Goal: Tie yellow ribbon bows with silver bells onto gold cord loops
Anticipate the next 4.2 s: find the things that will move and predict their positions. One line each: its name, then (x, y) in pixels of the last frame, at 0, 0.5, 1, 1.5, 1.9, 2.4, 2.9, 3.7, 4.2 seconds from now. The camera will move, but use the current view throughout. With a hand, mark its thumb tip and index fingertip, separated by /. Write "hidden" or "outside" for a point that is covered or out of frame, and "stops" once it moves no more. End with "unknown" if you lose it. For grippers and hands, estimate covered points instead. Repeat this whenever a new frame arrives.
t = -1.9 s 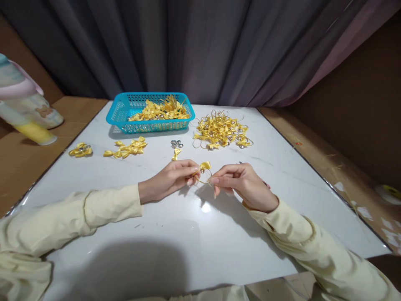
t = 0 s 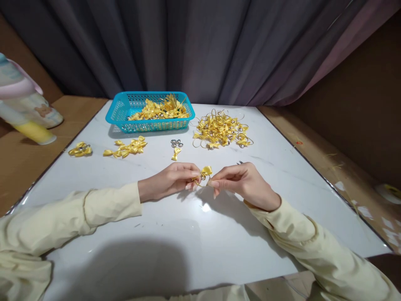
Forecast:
yellow ribbon bow with silver bell and gold cord loop: (206, 172) (207, 181) (209, 187) (209, 184) (209, 182) (209, 182) (209, 188) (208, 185) (207, 184)
left hand: (200, 175)/(200, 180) (201, 182)/(199, 188) (203, 188)/(201, 194) (202, 185)/(201, 191) (201, 184)/(201, 190) (202, 183)/(201, 190) (203, 189)/(201, 195) (202, 185)/(199, 192) (202, 184)/(199, 191)
right hand: (209, 184)/(210, 187) (212, 191)/(211, 194) (214, 195)/(216, 199) (214, 192)/(213, 196) (214, 191)/(215, 195) (214, 191)/(214, 195) (216, 199)/(214, 201) (213, 194)/(214, 199) (211, 193)/(212, 198)

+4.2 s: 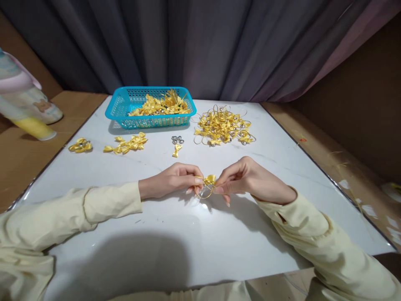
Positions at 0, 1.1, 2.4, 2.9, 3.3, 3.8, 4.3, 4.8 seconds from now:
yellow ribbon bow with silver bell and gold cord loop: (209, 181) (207, 176) (203, 168) (202, 168) (204, 172) (204, 179) (206, 178) (206, 174)
left hand: (204, 181)/(201, 188) (202, 176)/(199, 182) (201, 170)/(199, 178) (201, 171)/(197, 179) (201, 175)/(199, 182) (200, 183)/(198, 189) (199, 182)/(198, 188) (202, 177)/(200, 183)
right hand: (214, 190)/(214, 195) (212, 185)/(212, 188) (204, 180)/(216, 174) (206, 174)/(206, 182) (209, 169)/(215, 182) (205, 172)/(225, 184) (207, 174)/(224, 185) (205, 182)/(219, 195)

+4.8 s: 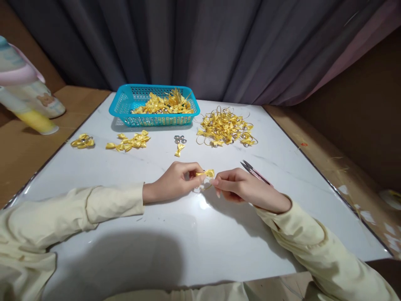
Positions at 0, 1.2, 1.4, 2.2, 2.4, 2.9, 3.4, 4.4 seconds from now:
yellow ribbon bow with silver bell and gold cord loop: (209, 175) (204, 177) (204, 176) (205, 177) (205, 178) (206, 178) (205, 178) (208, 164)
left hand: (204, 177)/(202, 183) (199, 180)/(197, 185) (199, 180)/(196, 184) (199, 181)/(198, 185) (199, 181)/(197, 185) (200, 181)/(197, 185) (201, 179)/(199, 184) (204, 166)/(202, 173)
right hand: (208, 183)/(221, 196) (214, 178)/(211, 179) (215, 178)/(213, 181) (215, 178)/(214, 180) (215, 179)/(214, 181) (216, 177)/(212, 176) (214, 177)/(210, 174) (209, 175)/(201, 171)

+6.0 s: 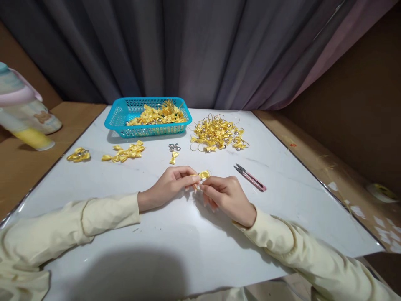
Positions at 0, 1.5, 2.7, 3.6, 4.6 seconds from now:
yellow ribbon bow with silver bell and gold cord loop: (204, 176) (204, 177) (204, 177) (204, 184) (201, 175)
left hand: (199, 177)/(198, 185) (199, 178)/(198, 186) (199, 178)/(198, 186) (201, 186)/(198, 192) (198, 177)/(197, 185)
right hand: (204, 187)/(201, 198) (206, 191)/(205, 203) (199, 189)/(196, 197) (213, 180)/(209, 169) (202, 186)/(204, 186)

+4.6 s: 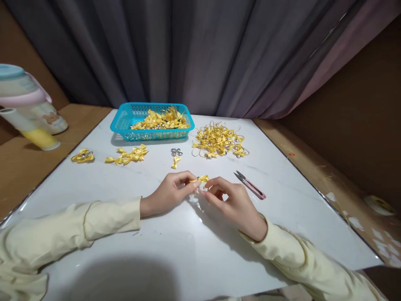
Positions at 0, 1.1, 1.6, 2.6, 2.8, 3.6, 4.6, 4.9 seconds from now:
yellow ribbon bow with silver bell and gold cord loop: (202, 181) (201, 180) (199, 184) (198, 172) (198, 173) (199, 174) (200, 184) (201, 184)
left hand: (199, 183)/(198, 190) (198, 182)/(195, 189) (199, 187)/(196, 193) (195, 172)/(194, 181) (195, 173)/(194, 182) (197, 176)/(194, 185) (196, 187)/(194, 190) (197, 186)/(195, 192)
right hand: (203, 192)/(204, 191) (202, 185)/(195, 181) (204, 185)/(201, 188) (200, 180)/(202, 183) (200, 181)/(200, 191) (205, 179)/(206, 188) (208, 176)/(207, 167) (228, 169)/(245, 153)

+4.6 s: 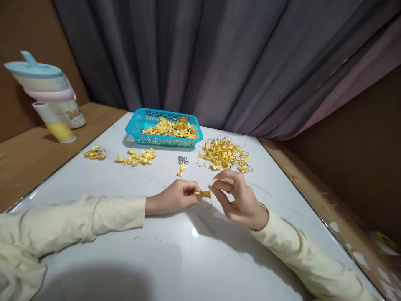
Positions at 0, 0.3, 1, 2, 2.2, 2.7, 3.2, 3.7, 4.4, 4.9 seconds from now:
right hand: (216, 189)/(217, 180) (238, 184)/(258, 173) (226, 158)/(229, 151) (207, 199)/(203, 197) (208, 200)/(202, 198) (211, 197)/(207, 195) (213, 197)/(209, 196) (215, 196)/(206, 198) (213, 197)/(206, 199) (220, 190)/(216, 188)

